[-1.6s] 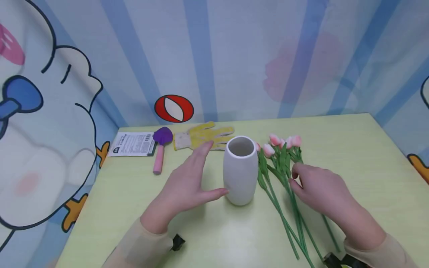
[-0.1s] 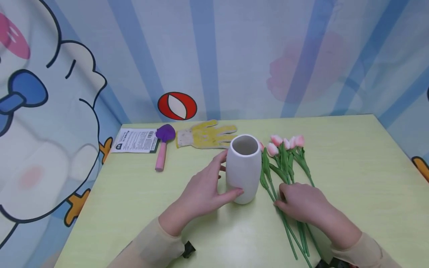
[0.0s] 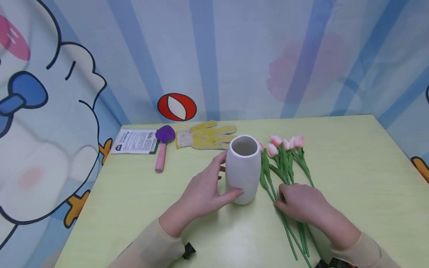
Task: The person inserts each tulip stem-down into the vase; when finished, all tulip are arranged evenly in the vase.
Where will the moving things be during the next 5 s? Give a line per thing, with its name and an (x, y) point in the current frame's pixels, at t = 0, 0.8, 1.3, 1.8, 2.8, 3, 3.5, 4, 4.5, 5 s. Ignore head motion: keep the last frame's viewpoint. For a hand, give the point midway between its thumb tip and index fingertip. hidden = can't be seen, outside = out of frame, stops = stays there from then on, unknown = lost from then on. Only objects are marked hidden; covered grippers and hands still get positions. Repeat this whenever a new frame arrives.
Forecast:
pink tulip with green stem: (276, 199) (278, 198) (278, 197) (279, 190) (279, 183) (278, 181) (277, 170) (281, 164) (288, 153) (293, 144)
right hand: (273, 197) (275, 197) (274, 193) (274, 188) (273, 184) (273, 182) (271, 171) (276, 168) (280, 162) (280, 154)

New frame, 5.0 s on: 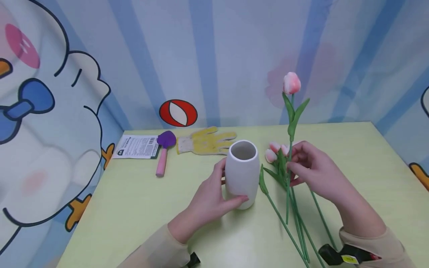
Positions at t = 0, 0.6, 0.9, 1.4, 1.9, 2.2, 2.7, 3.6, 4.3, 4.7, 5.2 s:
pink tulip with green stem: (290, 149) (297, 135) (305, 126) (326, 114) (377, 118) (386, 118) (379, 124) (346, 123) (319, 122) (317, 122) (303, 123)
right hand: (279, 159) (285, 150) (285, 148) (299, 139) (331, 130) (340, 128) (332, 131) (293, 135) (273, 139) (282, 134) (273, 138)

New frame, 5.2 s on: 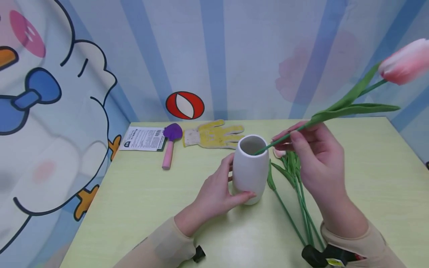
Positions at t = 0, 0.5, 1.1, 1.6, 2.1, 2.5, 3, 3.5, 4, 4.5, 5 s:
pink tulip with green stem: (318, 118) (305, 119) (292, 122) (291, 124) (278, 130) (274, 132) (272, 133) (269, 138) (265, 139) (260, 145) (256, 149)
right hand: (285, 134) (278, 134) (270, 136) (277, 133) (271, 135) (268, 137) (267, 138) (266, 139) stops

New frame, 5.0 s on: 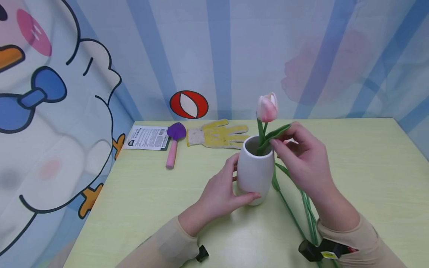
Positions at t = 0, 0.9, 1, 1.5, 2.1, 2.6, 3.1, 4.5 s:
pink tulip with green stem: (307, 196) (307, 196) (307, 196) (307, 196) (306, 197) (308, 193) (313, 183) (324, 92)
right hand: (268, 140) (291, 167) (293, 172) (298, 201) (301, 201) (303, 199) (306, 192) (305, 135)

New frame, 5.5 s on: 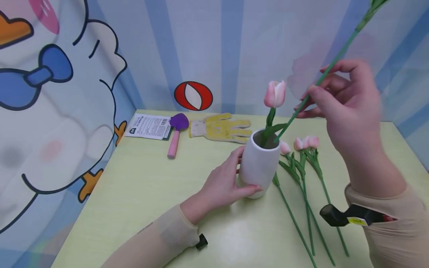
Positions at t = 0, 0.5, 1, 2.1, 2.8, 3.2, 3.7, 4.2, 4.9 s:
pink tulip with green stem: (358, 30) (329, 53) (313, 65) (288, 110) (283, 127) (279, 132) (276, 134) (274, 136) (270, 139)
right hand: (310, 87) (290, 98) (281, 106) (276, 113) (276, 120) (275, 124) (272, 126) (270, 127) (266, 132)

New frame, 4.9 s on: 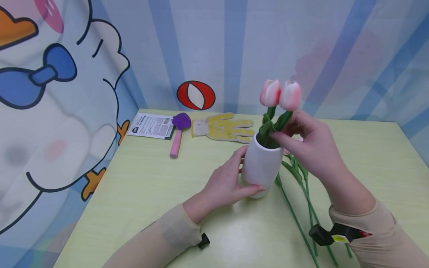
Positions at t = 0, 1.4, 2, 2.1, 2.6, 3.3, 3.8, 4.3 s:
pink tulip with green stem: (329, 191) (329, 191) (329, 191) (329, 191) (329, 191) (337, 191) (339, 192) (338, 188)
right hand: (269, 132) (294, 162) (325, 198) (326, 198) (326, 204) (332, 200) (327, 194) (322, 197)

